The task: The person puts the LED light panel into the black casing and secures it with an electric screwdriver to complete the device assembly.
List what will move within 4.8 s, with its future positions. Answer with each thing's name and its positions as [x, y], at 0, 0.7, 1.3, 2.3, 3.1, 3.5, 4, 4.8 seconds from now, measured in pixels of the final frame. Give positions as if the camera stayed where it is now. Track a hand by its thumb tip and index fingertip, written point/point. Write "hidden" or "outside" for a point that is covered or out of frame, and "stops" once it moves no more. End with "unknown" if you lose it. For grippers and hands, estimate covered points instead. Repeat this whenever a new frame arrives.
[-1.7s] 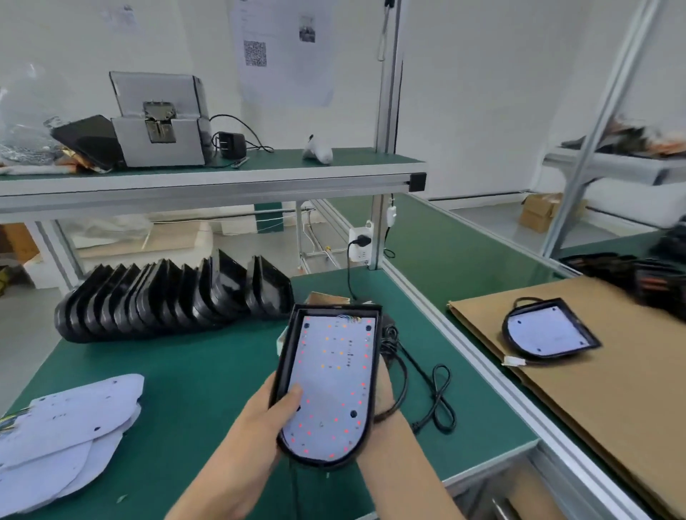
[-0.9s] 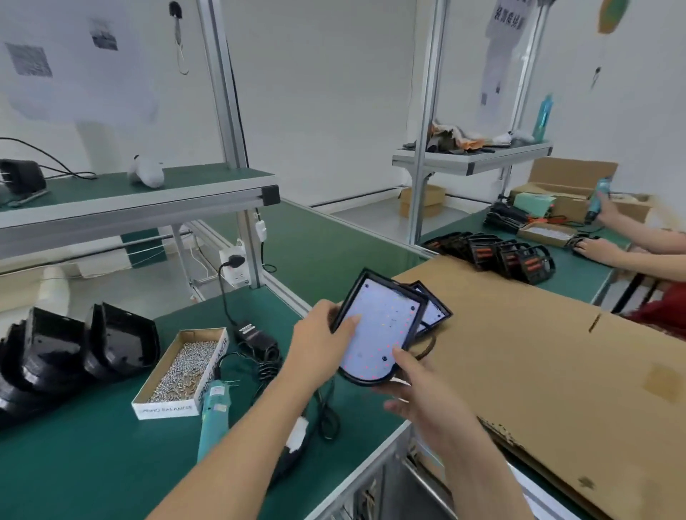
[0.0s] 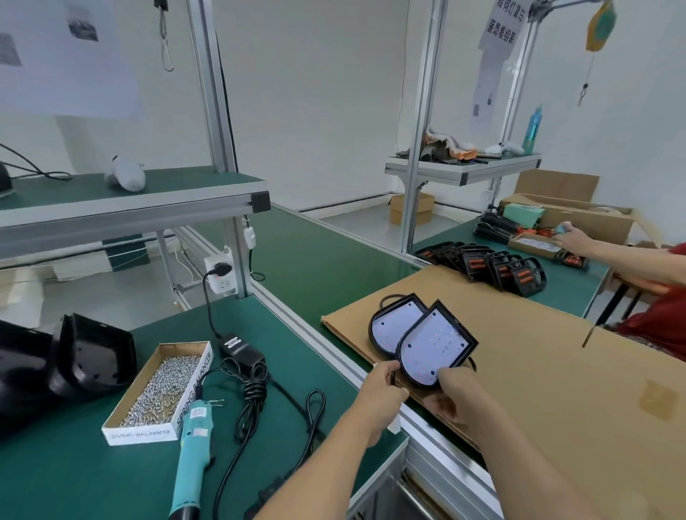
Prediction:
assembled black lamp with LED panel and cable: [434, 345] [418, 350] [228, 446] stops
black plastic casing: [102, 356] [102, 356] [102, 356] [96, 343] outside outside outside outside
left hand: [399, 397]/[396, 365] [329, 403]/[336, 377] [85, 439]/[96, 425] [9, 487]/[18, 458] outside outside outside outside
right hand: [440, 381]/[434, 387] [420, 376]/[420, 399] [137, 398]/[135, 423] [89, 365]/[98, 364] outside outside outside outside

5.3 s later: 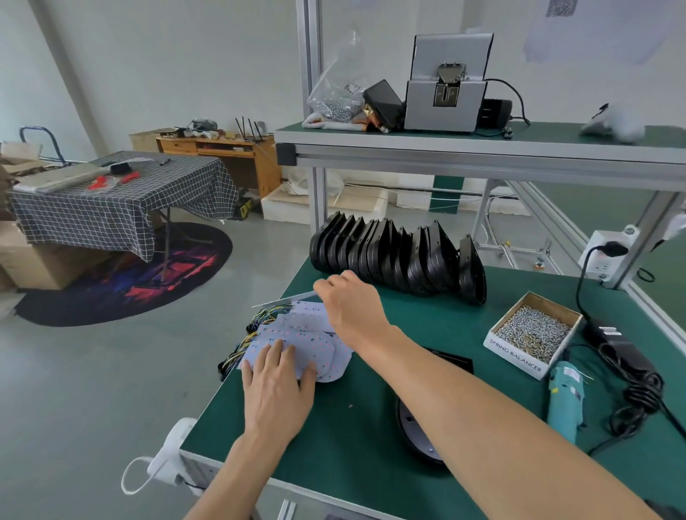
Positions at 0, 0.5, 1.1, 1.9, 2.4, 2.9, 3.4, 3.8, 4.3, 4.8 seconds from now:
black plastic casing: [429, 413] [429, 413] [429, 413] [429, 413] [429, 413] [429, 413] [435, 411] [436, 415] [432, 420] [412, 417]
white LED panel with black cable: [297, 297] [270, 214] [583, 11] [516, 339] [487, 372] [504, 381] [509, 384] [509, 392] [498, 388] [491, 387]
left hand: [307, 367]/[291, 357] [295, 373]/[288, 362] [225, 265]/[235, 291] [426, 320]/[429, 325] [427, 336]/[428, 337] [451, 323]/[441, 334] [408, 385]/[399, 386] [418, 373]/[412, 363] [397, 361]/[409, 372] [372, 335]/[385, 371]
right hand: [344, 301]/[326, 296] [324, 232]/[322, 235] [639, 21]/[600, 67] [555, 406]/[552, 407] [511, 404]/[507, 403] [435, 387]/[459, 404] [456, 359]/[449, 367] [432, 349]/[437, 366] [421, 363]/[428, 388] [418, 404]/[413, 399]

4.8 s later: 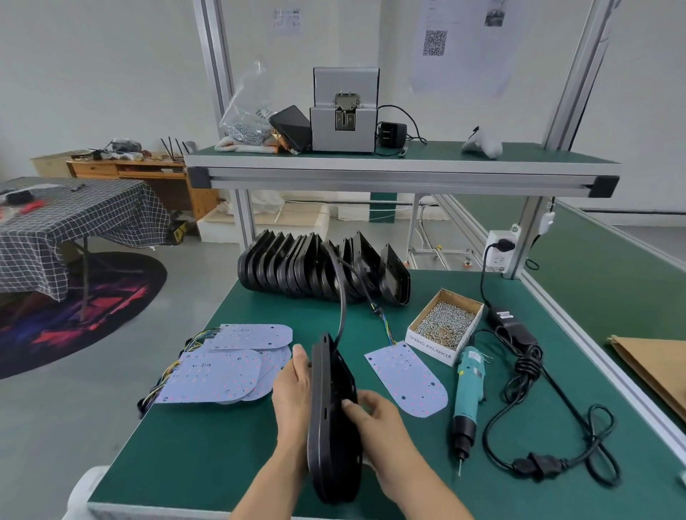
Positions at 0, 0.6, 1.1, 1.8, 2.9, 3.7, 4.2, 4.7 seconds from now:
black plastic casing: [331, 418] [389, 276] [408, 229] [394, 292] [384, 331] [374, 361] [373, 365] [374, 369]
white LED panel with black cable: [406, 378] [410, 386] [453, 311] hidden hidden [465, 355] hidden hidden
left hand: [295, 346]/[309, 380] [322, 395]/[311, 427] [318, 382]/[311, 414] [346, 259]/[376, 248] [332, 314]/[339, 266] [338, 303]/[354, 300] [343, 301]/[360, 302] [351, 307]/[367, 308]
right hand: [343, 406]/[338, 403] [399, 273]/[387, 277] [423, 210]/[406, 213] [392, 210]/[379, 237] [391, 284]/[380, 303] [396, 339]/[427, 372] [366, 318]/[378, 305] [366, 314]/[364, 310]

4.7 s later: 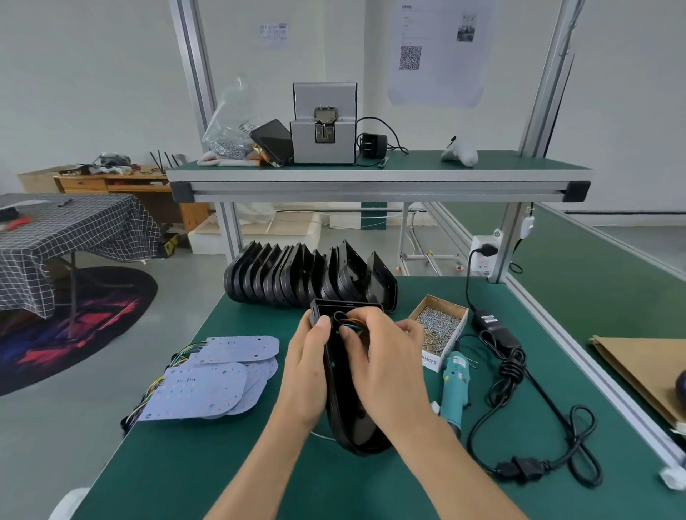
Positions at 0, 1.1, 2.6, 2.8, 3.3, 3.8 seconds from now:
white LED panel with black cable: hidden [403, 417] [407, 420] [408, 428] [365, 375] [352, 375]
left hand: [329, 317]/[346, 317] [328, 317]/[344, 316] [323, 312]/[344, 303] [318, 308]/[333, 299] [312, 314]/[353, 315] [310, 315]/[337, 325]
right hand: [345, 323]/[343, 319] [346, 333]/[339, 317] [400, 366]/[401, 360] [401, 387]/[411, 393] [387, 332]/[385, 337] [375, 336]/[379, 343]

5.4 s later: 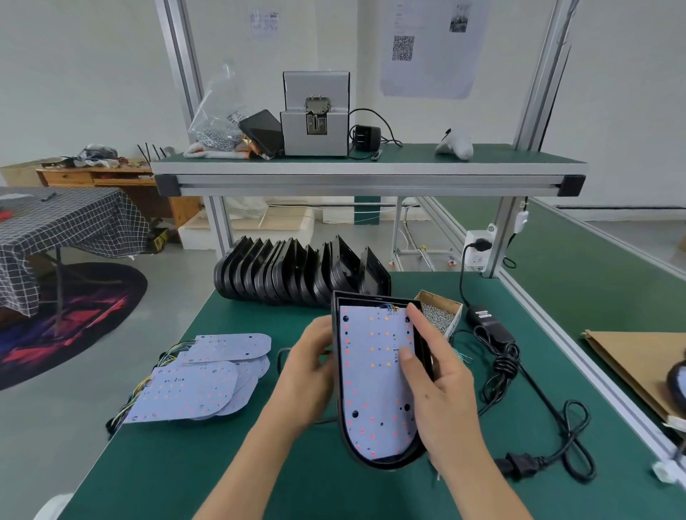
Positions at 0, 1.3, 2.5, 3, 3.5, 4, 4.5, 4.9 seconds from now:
black plastic casing: [379, 380] [378, 393] [407, 383] [426, 369] [385, 391] [400, 382] [388, 414] [395, 404]
white LED panel with black cable: [376, 378] [375, 391] [414, 383] [436, 371] [403, 378] [405, 385] [393, 416] [400, 407]
left hand: [337, 335]/[353, 322] [354, 348]/[354, 338] [316, 332]/[301, 328] [342, 347]/[354, 385] [341, 291]/[368, 308] [393, 287]/[395, 305] [395, 291]/[395, 316] [390, 288]/[391, 315]
right hand: [400, 347]/[406, 310] [394, 340]/[390, 332] [413, 342]/[394, 334] [422, 335]/[415, 340] [409, 352]/[393, 338] [430, 311]/[425, 288] [391, 330]/[377, 320] [402, 340]/[384, 341]

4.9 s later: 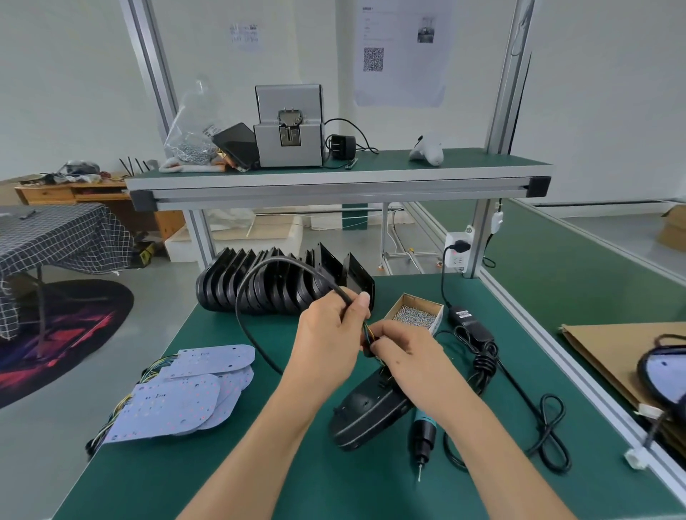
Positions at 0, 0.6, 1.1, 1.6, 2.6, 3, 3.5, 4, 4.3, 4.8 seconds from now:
black plastic casing: [371, 407] [370, 417] [379, 412] [367, 420] [364, 421] [356, 407] [336, 424] [361, 402] [362, 404] [358, 417]
white LED panel with black cable: [375, 411] [374, 419] [383, 414] [371, 421] [367, 422] [359, 410] [340, 426] [366, 404] [367, 405] [364, 417]
left hand: [362, 294]/[365, 321] [361, 295]/[364, 320] [357, 290]/[364, 314] [353, 294]/[363, 317] [346, 298]/[356, 320] [341, 295]/[350, 316] [303, 289]/[317, 311] [291, 291]/[310, 306] [354, 358]/[355, 356] [338, 348]/[344, 364]
right hand: [377, 344]/[359, 346] [382, 364]/[368, 370] [383, 362]/[367, 334] [366, 359]/[366, 358] [365, 371]/[356, 350] [359, 364]/[348, 348] [359, 394]/[365, 335] [364, 382]/[375, 327] [361, 376]/[370, 321] [365, 360]/[364, 323]

